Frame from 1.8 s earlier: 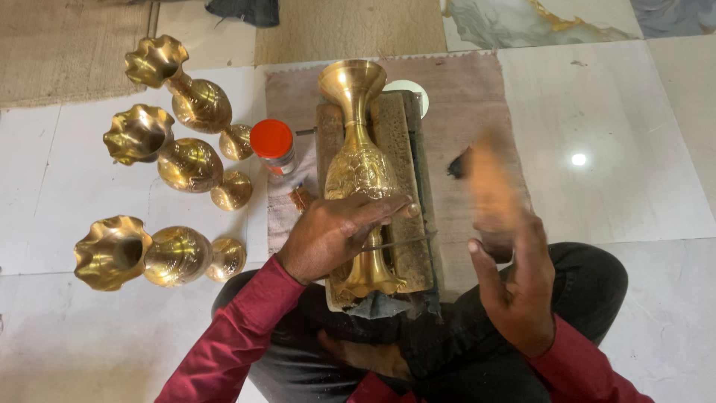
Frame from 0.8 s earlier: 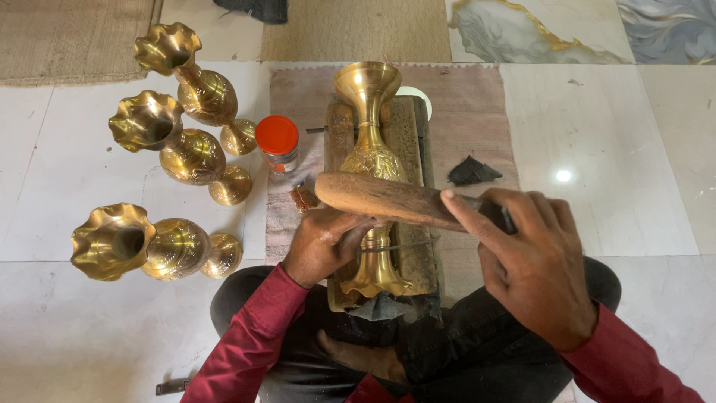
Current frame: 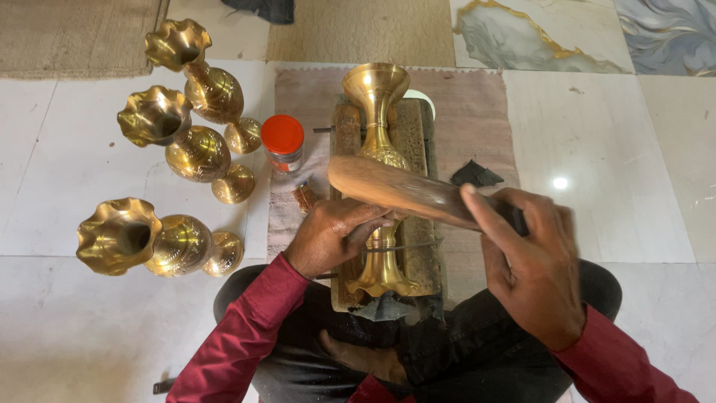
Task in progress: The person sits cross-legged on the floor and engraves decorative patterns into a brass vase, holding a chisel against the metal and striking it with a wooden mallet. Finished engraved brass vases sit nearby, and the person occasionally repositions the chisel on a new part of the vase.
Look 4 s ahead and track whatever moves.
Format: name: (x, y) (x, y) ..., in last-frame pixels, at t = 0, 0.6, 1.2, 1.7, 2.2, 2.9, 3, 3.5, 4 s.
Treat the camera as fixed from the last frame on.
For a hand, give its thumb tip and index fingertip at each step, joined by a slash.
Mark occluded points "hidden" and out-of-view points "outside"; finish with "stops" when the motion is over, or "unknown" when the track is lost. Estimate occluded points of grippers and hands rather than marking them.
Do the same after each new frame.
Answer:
wooden mallet stick: (423, 196) (421, 189) (386, 200) (387, 199) (382, 197) (434, 191) (441, 191) (476, 190) (479, 217)
small engraving chisel: (390, 216) (366, 214) hidden hidden hidden (384, 205) (394, 213) (406, 219) (410, 218)
left hand: (377, 228)/(394, 205) (367, 227)/(361, 205) (367, 226)/(368, 212) (367, 226)/(371, 212) (369, 225)/(374, 211) (388, 229)/(387, 212) (390, 232)/(399, 207) (380, 231)/(410, 206) (384, 234)/(405, 209)
right hand: (483, 234)/(472, 197) (483, 225)/(458, 184) (467, 216)/(411, 190) (466, 215)/(407, 189) (458, 208)/(404, 184) (484, 227)/(471, 182) (482, 231)/(475, 188) (501, 241)/(517, 191) (500, 250)/(517, 201)

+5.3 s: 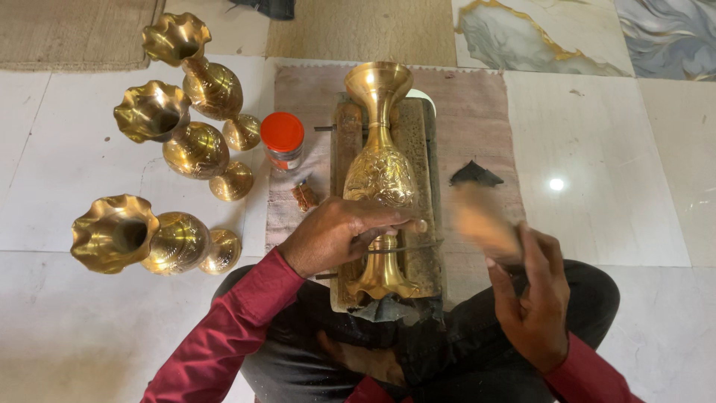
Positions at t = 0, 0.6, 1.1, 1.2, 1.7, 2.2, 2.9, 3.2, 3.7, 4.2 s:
wooden mallet stick: (490, 226) (455, 226) (450, 225) (452, 222) (467, 215) (468, 221) (555, 213) (548, 222) (446, 229) (444, 232)
small engraving chisel: (413, 225) (418, 220) (423, 215) (429, 221) (430, 218) (425, 218) (430, 222) (430, 223) (389, 198) (431, 230)
left hand: (375, 241)/(404, 215) (374, 237)/(412, 221) (402, 237)/(428, 212) (407, 237)/(434, 210) (408, 222)/(437, 207) (402, 234)/(440, 209) (398, 238)/(441, 214) (393, 240)/(433, 214) (381, 220)/(392, 182) (400, 235)/(437, 213)
right hand: (498, 260)/(526, 221) (503, 264)/(497, 228) (464, 268)/(469, 225) (467, 263)/(477, 222) (482, 258)/(494, 216) (490, 264)/(497, 222) (502, 258)/(541, 221) (498, 263)/(536, 225) (457, 276)/(469, 231) (460, 281)/(466, 236)

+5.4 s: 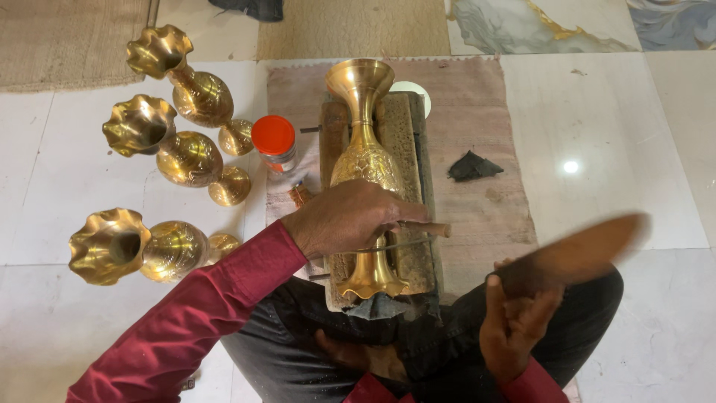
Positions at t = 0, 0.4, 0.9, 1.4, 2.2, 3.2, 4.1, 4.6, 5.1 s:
wooden mallet stick: (565, 260) (445, 233) (480, 220) (485, 240) (448, 213) (439, 199) (434, 195) (454, 188) (471, 192)
small engraving chisel: (427, 228) (414, 228) (413, 235) (407, 234) (407, 229) (394, 210) (394, 209) (402, 205) (404, 206)
left hand: (389, 227)/(433, 216) (379, 240)/(421, 219) (376, 242)/(415, 225) (367, 244)/(409, 224) (374, 237)/(406, 226) (383, 229)/(396, 203) (388, 228)/(399, 201) (384, 225)/(398, 197) (387, 226)/(403, 196)
right hand: (501, 275)/(559, 251) (462, 279)/(469, 234) (487, 263)/(508, 226) (490, 265)/(520, 243) (488, 272)/(487, 227) (490, 239)/(476, 200) (494, 240)/(487, 194) (491, 244)/(503, 194) (488, 242)/(514, 192)

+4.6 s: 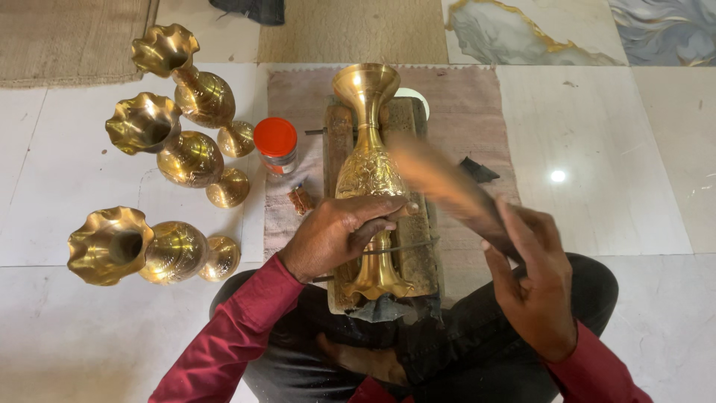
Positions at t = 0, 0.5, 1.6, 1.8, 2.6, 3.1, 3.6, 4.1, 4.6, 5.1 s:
wooden mallet stick: (456, 193) (474, 197) (430, 206) (430, 203) (402, 203) (405, 205) (412, 218) (424, 229) (434, 210) (406, 357)
small engraving chisel: (405, 208) (407, 209) (375, 212) (376, 211) hidden hidden hidden hidden (375, 210) (313, 227)
left hand: (387, 228)/(402, 200) (390, 229)/(407, 200) (375, 229)/(381, 205) (375, 228)/(381, 206) (373, 231)/(381, 210) (371, 233)/(382, 218) (360, 235)/(366, 215) (364, 237)/(373, 226) (361, 229)/(377, 218) (335, 233)/(310, 210)
right hand: (492, 248)/(505, 199) (490, 245)/(517, 196) (486, 244)/(467, 206) (499, 238)/(468, 199) (486, 235)/(452, 198) (485, 236)/(456, 199) (477, 243)/(463, 208) (481, 250)/(480, 212) (488, 255)/(482, 210) (406, 311)/(416, 289)

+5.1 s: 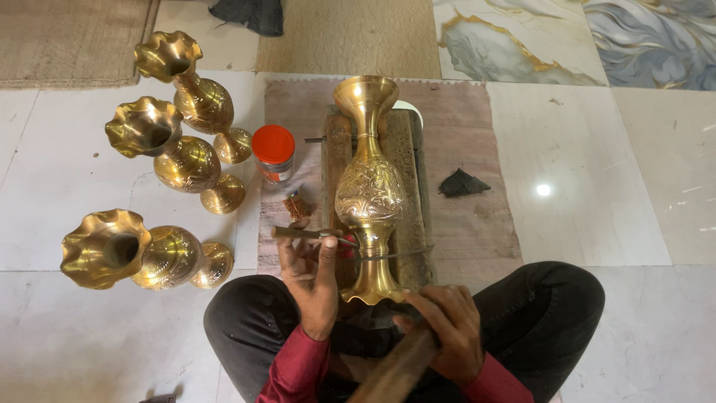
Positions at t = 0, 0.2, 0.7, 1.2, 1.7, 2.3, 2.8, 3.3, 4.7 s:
wooden mallet stick: (401, 365) (377, 359) (355, 332) (377, 316) (403, 262) (475, 217) (457, 214) (431, 209) (420, 199)
small engraving chisel: (310, 234) (311, 241) (336, 284) (349, 297) (374, 315) (334, 246) (342, 210) (351, 226) (372, 220)
left hand: (331, 240)/(307, 217) (328, 248)/(308, 230) (340, 290)/(336, 276) (345, 307)/(338, 281) (344, 311)/(354, 297) (328, 259)/(323, 244) (360, 231)/(350, 216) (363, 235)/(353, 219) (373, 230)/(372, 215)
right hand: (401, 319)/(411, 296) (397, 307)/(401, 296) (384, 298)/(399, 296) (404, 304)/(404, 290) (395, 294)/(397, 277) (466, 260)/(466, 257) (470, 260)/(484, 209) (485, 241)/(461, 204) (483, 233)/(469, 193)

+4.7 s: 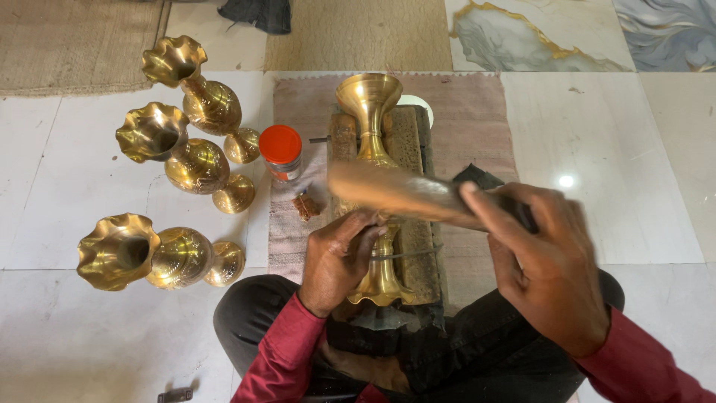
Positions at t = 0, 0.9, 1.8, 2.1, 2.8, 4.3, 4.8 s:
wooden mallet stick: (425, 198) (457, 221) (422, 199) (431, 197) (419, 203) (416, 193) (409, 192)
small engraving chisel: (378, 219) (411, 228) (379, 220) hidden hidden hidden (375, 219)
left hand: (379, 230)/(377, 214) (381, 241)/(416, 218) (380, 231)/(380, 216) (374, 228)/(370, 218) (375, 233)/(366, 225) (368, 229)/(357, 219) (373, 231)/(371, 221)
right hand: (491, 232)/(474, 192) (495, 264)/(485, 222) (500, 231)/(457, 193) (498, 223)/(435, 190) (479, 223)/(415, 192) (443, 214)/(384, 189) (494, 214)/(439, 183)

